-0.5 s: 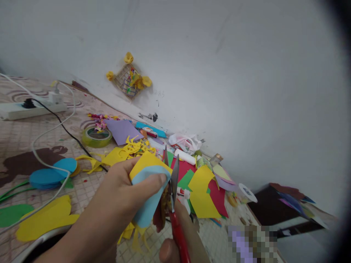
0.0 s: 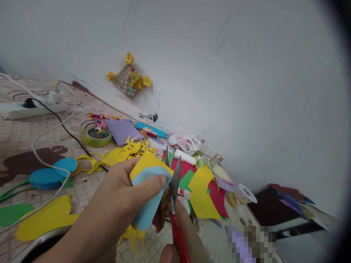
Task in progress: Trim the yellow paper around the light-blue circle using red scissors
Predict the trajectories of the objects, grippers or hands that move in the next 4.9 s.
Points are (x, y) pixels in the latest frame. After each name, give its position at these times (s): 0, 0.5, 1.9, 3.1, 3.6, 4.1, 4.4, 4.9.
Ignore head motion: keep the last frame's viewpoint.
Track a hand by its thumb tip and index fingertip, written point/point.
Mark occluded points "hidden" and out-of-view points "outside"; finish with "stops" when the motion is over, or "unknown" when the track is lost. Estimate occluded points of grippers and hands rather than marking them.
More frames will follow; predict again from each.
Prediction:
yellow paper with light-blue circle: (150, 186) (151, 185) (148, 190) (153, 192) stops
left hand: (176, 185)/(166, 187) (175, 187)/(167, 191) (168, 186)/(162, 187) (169, 193)/(167, 197) (169, 192)/(166, 194) (171, 193)/(170, 193) (168, 193)/(168, 193) unknown

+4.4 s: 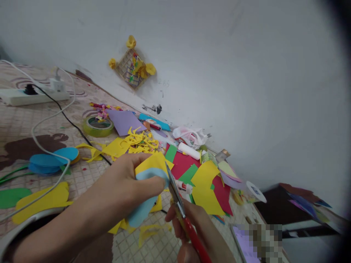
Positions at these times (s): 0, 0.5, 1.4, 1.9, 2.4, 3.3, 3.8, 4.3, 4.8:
red-handled scissors: (182, 213) (181, 213) (182, 214) (183, 214) (183, 214) (185, 215) (184, 214) (185, 214) (228, 211)
yellow paper with light-blue circle: (149, 186) (149, 186) (150, 186) (150, 186) (150, 186) (150, 187) (150, 187) (150, 187) (147, 176)
right hand: (182, 250)/(165, 218) (175, 235)/(168, 224) (165, 214)/(167, 231) (166, 220)/(168, 230) (183, 258)/(172, 233) (164, 227)/(169, 231) (172, 204)/(172, 233) (181, 252)/(176, 233) (234, 249)/(206, 213)

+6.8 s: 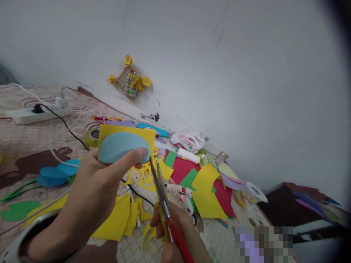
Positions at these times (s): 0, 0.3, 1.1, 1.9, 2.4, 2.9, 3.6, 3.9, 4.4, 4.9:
red-handled scissors: (166, 214) (169, 213) (173, 210) (172, 210) (175, 210) (177, 211) stops
yellow paper with light-blue circle: (127, 146) (138, 156) (148, 167) (147, 167) (146, 167) (149, 169) stops
left hand: (147, 150)/(134, 161) (157, 160)/(147, 169) (166, 176)/(157, 181) (164, 168)/(158, 183) (163, 171)/(156, 183) (168, 177)/(157, 196) (168, 179)/(156, 196) (170, 179)/(157, 193) (169, 177)/(155, 191) (166, 174)/(157, 183)
right hand: (157, 221)/(150, 227) (167, 249)/(153, 222) (154, 203)/(152, 219) (159, 216)/(153, 221) (161, 194)/(156, 218) (160, 209)/(158, 218) (159, 216)/(158, 217) (160, 210)/(157, 217) (160, 252)/(161, 215) (171, 200)/(165, 218)

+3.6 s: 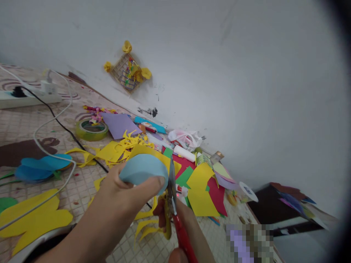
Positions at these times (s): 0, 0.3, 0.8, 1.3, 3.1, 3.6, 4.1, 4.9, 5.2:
red-handled scissors: (173, 210) (173, 210) (173, 210) (174, 209) hidden (180, 208) (164, 214) (170, 215) (171, 215)
yellow paper with light-blue circle: (147, 168) (147, 168) (147, 169) (147, 168) (172, 198) (137, 149) (140, 157) (150, 171) (150, 171)
left hand: (168, 180)/(155, 199) (170, 180)/(156, 196) (169, 177)/(153, 193) (165, 175)/(155, 184) (185, 210)/(180, 214) (154, 153)/(152, 158) (161, 168)/(154, 169) (176, 193)/(164, 204) (177, 194)/(164, 207)
right hand: (153, 216)/(152, 215) (155, 209)/(151, 216) (154, 257)/(156, 214) (167, 200)/(159, 217) unknown

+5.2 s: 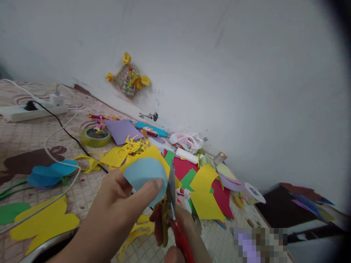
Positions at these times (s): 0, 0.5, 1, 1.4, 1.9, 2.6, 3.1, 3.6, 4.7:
red-handled scissors: (172, 217) (173, 216) (173, 216) (173, 216) (173, 215) (174, 214) (176, 213) stops
yellow paper with light-blue circle: (148, 173) (148, 173) (147, 173) (147, 173) (147, 173) (147, 173) (147, 175) (151, 184) (150, 184)
left hand: (174, 194)/(161, 207) (168, 187)/(155, 193) (166, 188)/(154, 195) (166, 184)/(156, 188) (166, 184)/(156, 191) (165, 186)/(160, 191) (171, 184)/(157, 200) (172, 192)/(162, 210) (170, 192)/(161, 206)
right hand: outside/(145, 225) (153, 221)/(153, 223) (153, 211)/(151, 226) (157, 200)/(154, 225) (150, 259)/(152, 230) (173, 251)/(159, 227) (174, 220)/(159, 222) (180, 255)/(162, 222) (174, 248)/(166, 216)

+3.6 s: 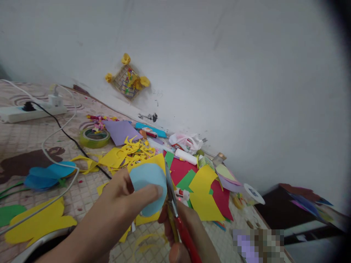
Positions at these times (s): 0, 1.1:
right hand: (178, 258)/(160, 223) (172, 250)/(164, 217)

